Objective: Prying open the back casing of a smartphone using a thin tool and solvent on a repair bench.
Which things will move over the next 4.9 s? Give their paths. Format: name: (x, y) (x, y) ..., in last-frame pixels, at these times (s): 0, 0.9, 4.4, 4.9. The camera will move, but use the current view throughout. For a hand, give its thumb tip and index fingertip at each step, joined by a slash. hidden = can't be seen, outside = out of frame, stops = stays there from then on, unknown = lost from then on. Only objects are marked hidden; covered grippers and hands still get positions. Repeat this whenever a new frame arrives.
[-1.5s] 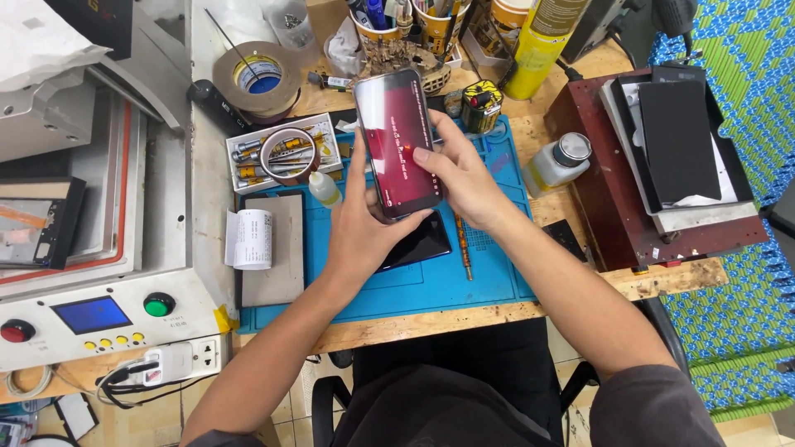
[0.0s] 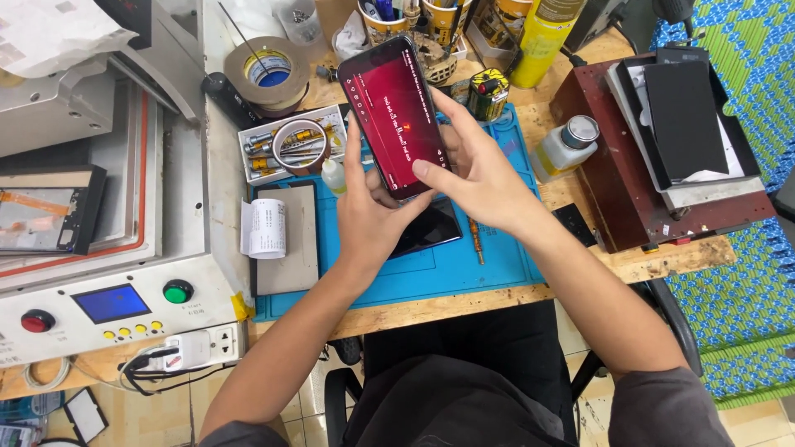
right hand: (412, 170)/(423, 86) (384, 188)/(418, 94) unknown

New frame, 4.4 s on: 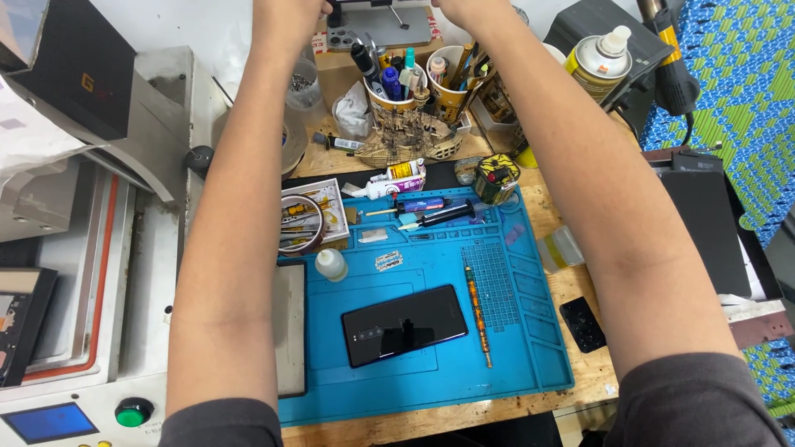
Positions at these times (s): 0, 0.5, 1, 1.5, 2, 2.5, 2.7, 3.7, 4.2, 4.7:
black smartphone with blue frame: (404, 325) (404, 325) (404, 325) (415, 310) (412, 312) (412, 311) (414, 307) (424, 305) (425, 308) (394, 326)
orange precision screwdriver: (478, 314) (478, 314) (478, 314) (478, 314) (479, 287) (362, 180) (280, 192) hidden hidden hidden
brown tape roll: (293, 223) (293, 223) (293, 223) (293, 223) (293, 223) (293, 223) (293, 223) (283, 237) (278, 213) (271, 179)

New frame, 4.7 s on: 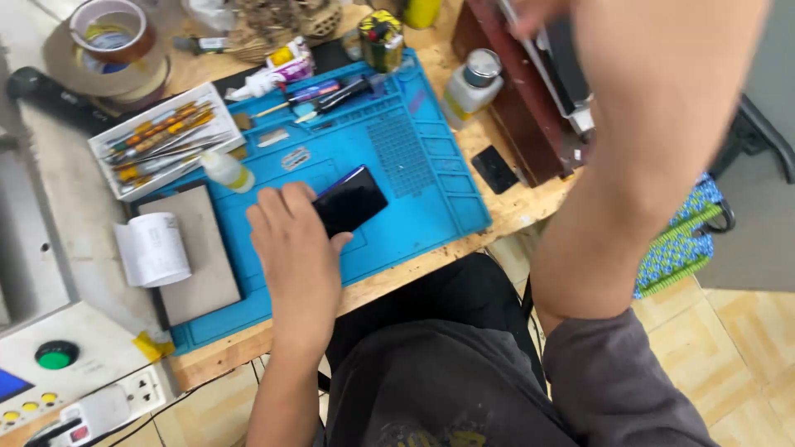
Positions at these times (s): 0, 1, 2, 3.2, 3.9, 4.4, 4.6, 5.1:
black smartphone with blue frame: (335, 209) (349, 216) (343, 226) (336, 228) (335, 234) (340, 234) (337, 237) (339, 229)
left hand: (355, 242)/(312, 204) (354, 228)/(330, 214) (349, 244)/(331, 209) (342, 246)/(325, 217) (339, 250)/(325, 217) (342, 253)/(329, 220) (338, 253)/(323, 219) (346, 246)/(328, 219)
right hand: outside/(573, 17) (433, 112)/(434, 116) (440, 99)/(426, 82) (446, 91)/(423, 78) (430, 100)/(434, 116) (424, 107)/(435, 119) (420, 95)/(427, 109) (447, 76)/(438, 75)

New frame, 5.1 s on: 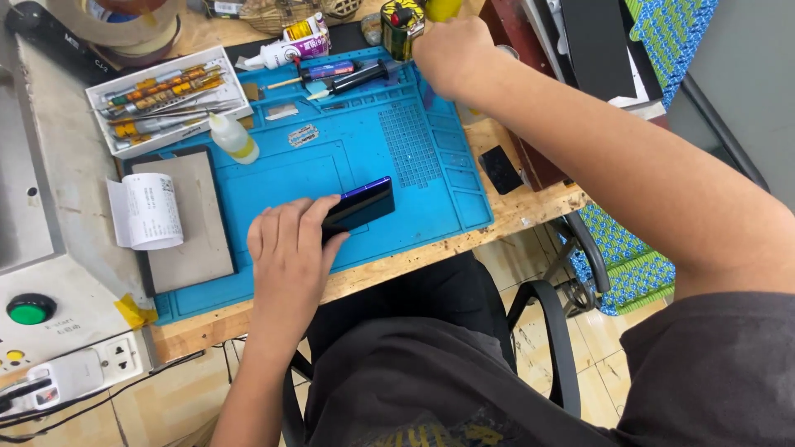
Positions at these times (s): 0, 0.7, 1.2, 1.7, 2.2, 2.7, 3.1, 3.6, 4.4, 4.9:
black smartphone with blue frame: (343, 209) (334, 213) (327, 210) (333, 209) (315, 190) (311, 190) (313, 191) (317, 192) (328, 195) (326, 194)
double-edged razor blade: (302, 135) (302, 135) (304, 134) (300, 121) (335, 195) (332, 194) (333, 196) (339, 184) stops
thin translucent purple pry pick: (427, 94) (409, 126) (394, 152) stops
left hand: (345, 229)/(331, 198) (335, 227)/(323, 206) (333, 225)/(317, 207) (337, 223)/(314, 202) (330, 210)/(307, 183) (331, 208)/(310, 190) (330, 205)/(311, 189) (331, 210)/(317, 202) (337, 211)/(326, 199) (357, 207)/(327, 198)
right hand: (449, 68)/(440, 66) (428, 84)/(430, 85) (309, 134)/(294, 115) (309, 128)/(302, 113) (341, 184)/(327, 175) (332, 180)/(324, 175) (334, 179)/(324, 176) (329, 182)/(322, 173) (334, 188)/(324, 176) (332, 186)/(330, 182)

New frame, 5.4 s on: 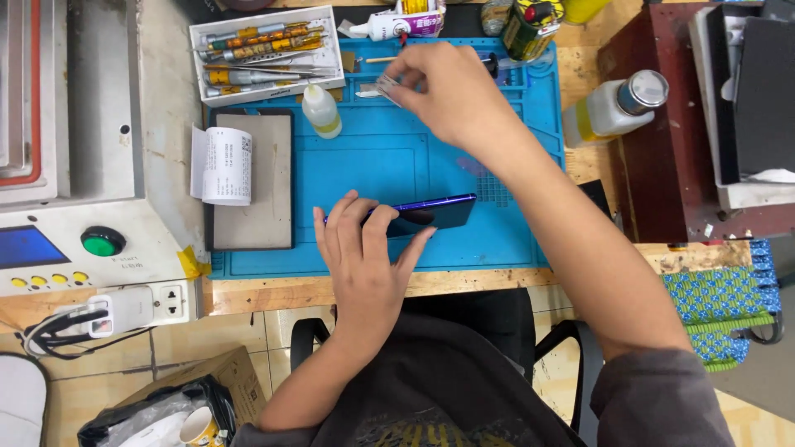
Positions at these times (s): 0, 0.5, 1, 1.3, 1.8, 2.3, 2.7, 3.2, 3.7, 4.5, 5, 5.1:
thin translucent purple pry pick: (470, 164) (465, 163) (472, 180) (428, 198) (416, 207) hidden hidden hidden hidden (446, 182) (436, 188) (436, 189)
left hand: (432, 227)/(395, 216) (431, 228)/(399, 225) (424, 220)/(401, 218) (423, 215)/(400, 216) (421, 212)/(400, 212) (420, 212)/(399, 212) (421, 214)/(401, 214) (427, 213)/(403, 206) (448, 213)/(416, 194) stops
right hand: (391, 91)/(389, 79) (465, 168)/(474, 150) (465, 162)/(463, 162) (432, 195)/(420, 184) (417, 200)/(418, 197) (426, 199)/(430, 196) (440, 196)/(448, 197) (444, 189)/(448, 188) (438, 178)/(463, 187) (452, 175)/(443, 171) (441, 181)/(445, 180) (439, 182)/(444, 181)

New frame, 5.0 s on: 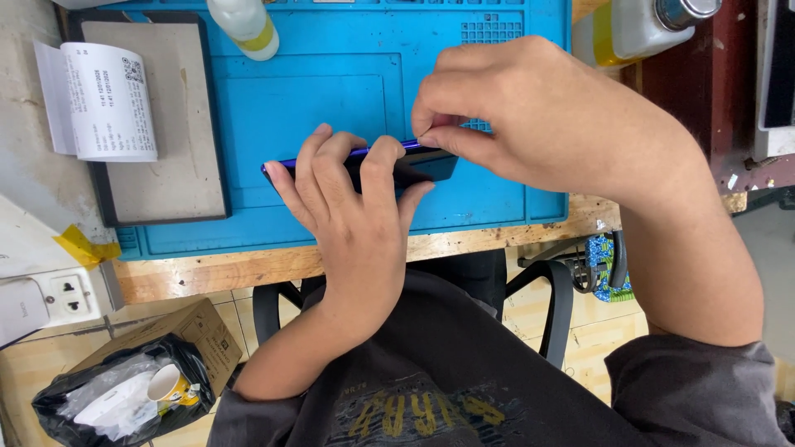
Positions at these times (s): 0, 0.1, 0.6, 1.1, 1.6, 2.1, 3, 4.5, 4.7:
black smartphone with blue frame: (360, 165) (360, 166) (362, 165) (360, 165) (365, 171) (369, 187) (391, 170) (379, 180) (378, 184)
thin translucent purple pry pick: (416, 139) (415, 140) hidden hidden hidden (458, 136) stops
small solvent dropper bottle: (246, 26) (246, 26) (246, 26) (246, 26) (246, 26) (246, 26) outside (530, 1) outside
left hand: (437, 170)/(392, 148) (438, 172)/(393, 146) (441, 173)/(393, 147) (440, 178)/(393, 147) (428, 189)/(387, 143) (426, 204)/(390, 168) (445, 200)/(400, 159) (430, 193)/(404, 161) (428, 195)/(402, 163)
right hand: (425, 135)/(432, 133) (423, 136)/(429, 134) (421, 120)/(455, 139) (422, 118)/(462, 142) (431, 135)/(444, 134) (263, 83)/outside outside (499, 60)/outside (334, 29)/outside

